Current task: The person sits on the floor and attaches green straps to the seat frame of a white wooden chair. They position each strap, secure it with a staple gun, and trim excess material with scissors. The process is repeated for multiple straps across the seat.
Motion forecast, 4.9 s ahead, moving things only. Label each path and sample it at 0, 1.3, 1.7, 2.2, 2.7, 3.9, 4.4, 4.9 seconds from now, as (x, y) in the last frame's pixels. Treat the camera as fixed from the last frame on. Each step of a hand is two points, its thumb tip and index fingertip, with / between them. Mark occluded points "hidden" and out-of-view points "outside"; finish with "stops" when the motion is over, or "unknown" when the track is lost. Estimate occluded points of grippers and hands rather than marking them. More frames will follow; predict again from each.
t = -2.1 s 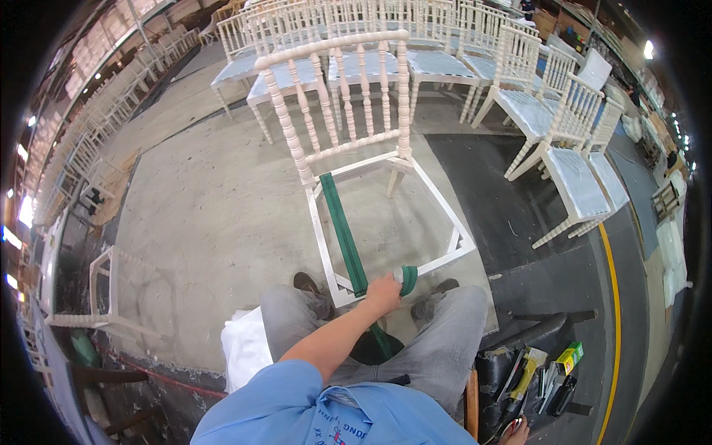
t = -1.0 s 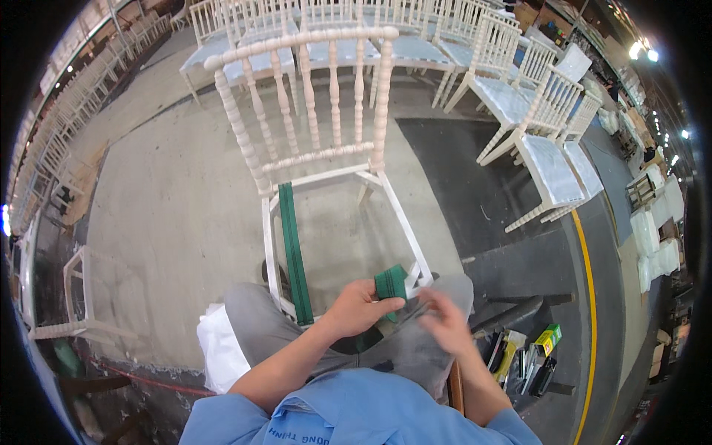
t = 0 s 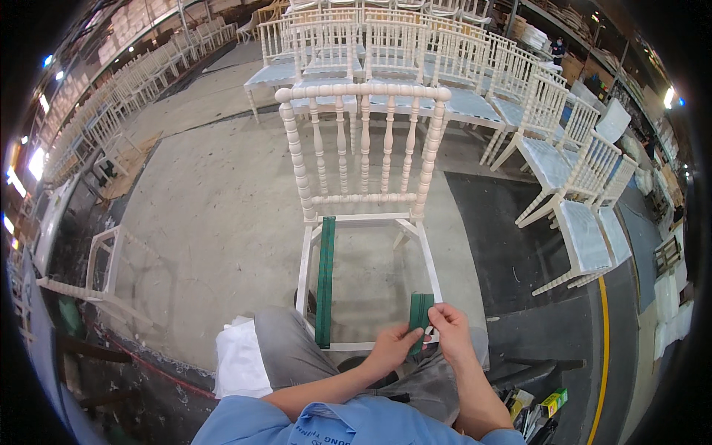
green webbing strap: (419, 316) (410, 302) (409, 280) (407, 283) (408, 282) (392, 293) (401, 285) (407, 281)
yellow pneumatic staple gun: (517, 405) (517, 405) (517, 405) (517, 405) (517, 405) (517, 405) (511, 408) (489, 281)
left hand: (421, 332)/(427, 328) (404, 269)/(402, 266) (395, 219)/(393, 221) (394, 217)/(392, 219) (394, 231)/(396, 218) (387, 234)/(397, 220) (389, 233)/(392, 216) (401, 239)/(399, 217)
right hand: (432, 313)/(426, 315) (407, 309)/(411, 290) (415, 296)/(424, 279) (403, 234)/(404, 217) (402, 234)/(402, 218) (515, 434)/(518, 439) (505, 414)/(519, 400) (486, 275)/(489, 273)

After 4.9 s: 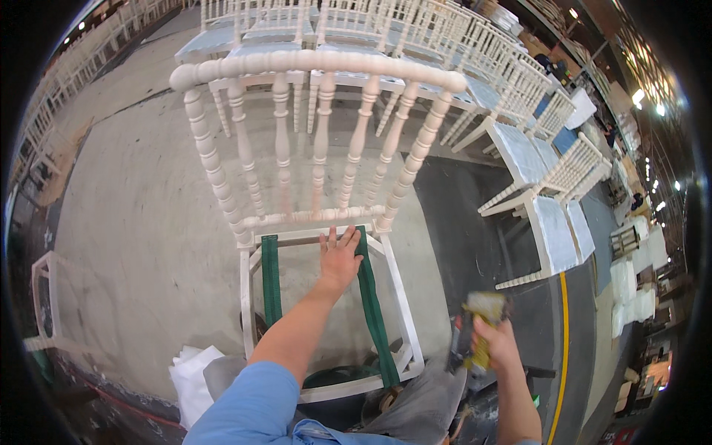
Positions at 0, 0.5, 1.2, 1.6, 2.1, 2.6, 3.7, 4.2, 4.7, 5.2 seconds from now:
green webbing strap: (373, 309) (372, 307) (368, 308) (373, 307) (376, 309) (377, 307) (364, 322) (366, 320) (357, 302) (366, 290)
yellow pneumatic staple gun: (478, 329) (379, 251) (375, 254) (372, 250) (368, 253) (376, 250) (486, 441) (488, 433) stops
left hand: (361, 257)/(358, 230) (359, 256)/(358, 230) (355, 257)/(349, 238) (358, 261)/(355, 262) (359, 262)/(357, 263) (361, 260)/(357, 262) (375, 385)/(381, 391) (373, 379)/(378, 380) (368, 354)/(373, 352) (389, 388)/(385, 392)
right hand: (475, 322)/(475, 313) (370, 235)/(372, 240) (365, 239)/(368, 247) (360, 237)/(364, 246) (356, 241)/(359, 247) (363, 239)/(367, 245) (494, 422)/(485, 424) (489, 423)/(487, 428) (504, 403)/(510, 395) (372, 353)/(366, 358)

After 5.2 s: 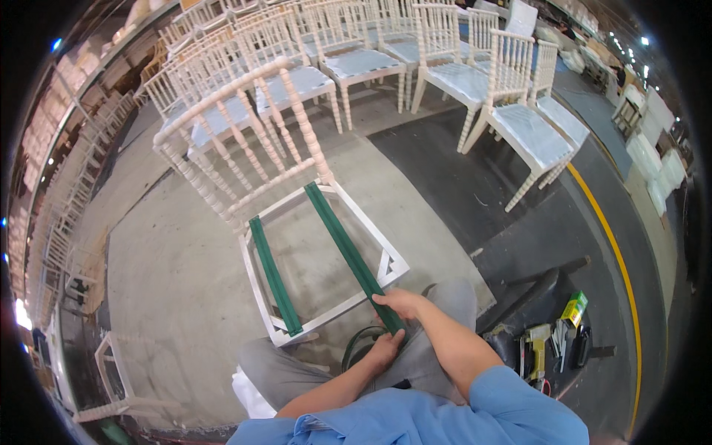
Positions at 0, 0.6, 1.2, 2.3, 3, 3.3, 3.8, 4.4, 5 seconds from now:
green webbing strap: (346, 244) (346, 241) (348, 240) (344, 243) (336, 257) (333, 267) (335, 264) (345, 247) (354, 238)
left hand: (404, 327)/(407, 335) (388, 295)/(370, 292) (389, 291)/(369, 295) (389, 294)/(367, 298) (361, 292)/(369, 294) (377, 303)/(381, 308) (375, 279)/(380, 279) (369, 270)/(376, 271) (370, 263)/(377, 266)
right hand: (373, 297)/(374, 306) (397, 312)/(402, 312) (395, 306)/(398, 302) (401, 278)/(388, 276) (392, 280)/(383, 282) (385, 286)/(378, 290) (371, 300)/(372, 307) (370, 309)/(376, 315) (531, 357)/(541, 350)

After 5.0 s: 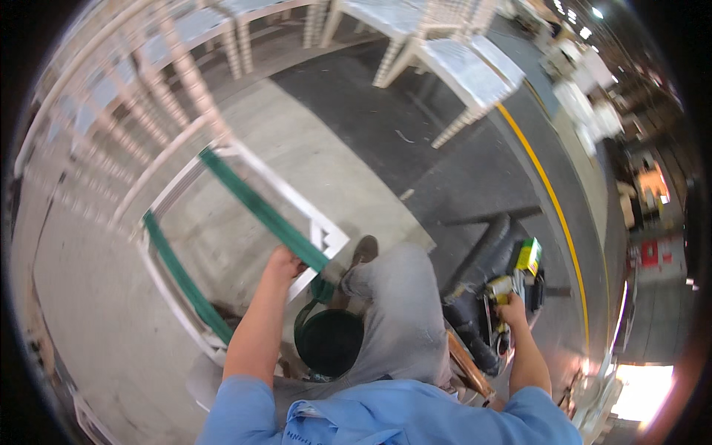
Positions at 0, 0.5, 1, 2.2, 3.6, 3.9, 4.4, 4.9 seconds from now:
yellow pneumatic staple gun: (500, 301) (447, 265) (342, 268) (378, 263) (343, 266) (340, 269) (351, 274) (514, 273)
left hand: (289, 237)/(298, 239) (301, 242)/(307, 241) (306, 239)/(312, 238) (293, 250)/(293, 257) (289, 244)/(302, 243) (287, 244)/(301, 242) (289, 247)/(301, 247) (304, 271)/(293, 259)
right hand: (485, 301)/(492, 292) (439, 271)/(436, 248) (331, 273)/(336, 255) (359, 260)/(363, 252) (325, 265)/(332, 252) (322, 271)/(327, 251) (334, 268)/(340, 258) (500, 261)/(498, 256)

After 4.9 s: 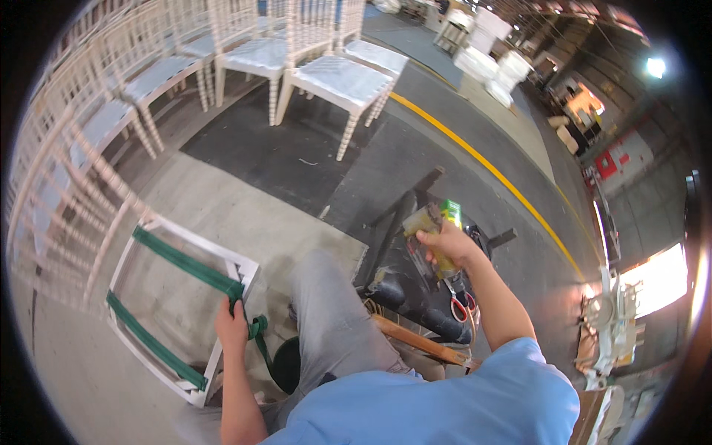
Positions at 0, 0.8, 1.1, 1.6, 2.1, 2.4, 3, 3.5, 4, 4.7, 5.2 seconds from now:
green webbing strap: hidden hidden hidden hidden hidden (211, 317) (231, 344) (247, 346) (204, 340) (233, 355) (223, 359)
yellow pneumatic staple gun: (432, 241) (422, 272) stops
red-handled scissors: (459, 303) (452, 300) (469, 310) (310, 264) (253, 277) (250, 281) (471, 271) (460, 310) (460, 310) hidden hidden
left hand: (235, 301)/(226, 293) (234, 303)/(223, 297) (236, 301)/(227, 297) (211, 285)/(222, 288) (211, 292)/(218, 296) (194, 295)/(202, 296) (212, 338)/(213, 343) (243, 351)/(243, 354) (187, 346)/(188, 344) (224, 361)/(222, 355) (204, 355)/(205, 352)
right hand: (411, 235)/(412, 231) (457, 307)/(459, 295) (465, 317)/(465, 298) (321, 275)/(310, 249) (269, 279)/(253, 272) (263, 282)/(251, 278) (465, 279)/(467, 260) (444, 273)/(441, 260) (236, 360)/(224, 348) (220, 345)/(219, 345) (209, 344)/(198, 339)

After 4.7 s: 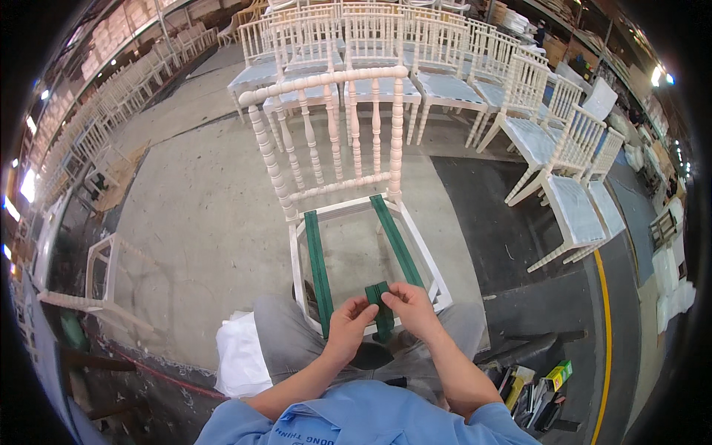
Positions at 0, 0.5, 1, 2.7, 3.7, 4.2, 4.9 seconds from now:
green webbing strap: (382, 309) (375, 304) (373, 293) (360, 274) stops
yellow pneumatic staple gun: (516, 386) (516, 386) (516, 386) hidden (528, 382) (390, 231) (358, 211)
left hand: (373, 306)/(373, 302) (365, 290)/(366, 289) (363, 273)/(361, 266) (347, 228)/(340, 209) stops
right hand: (383, 296)/(381, 296) (379, 288)/(378, 278) (376, 268)/(374, 262) (483, 296)/(480, 297) (519, 387)/(532, 369) (389, 226)/(396, 228) (348, 205)/(356, 208)

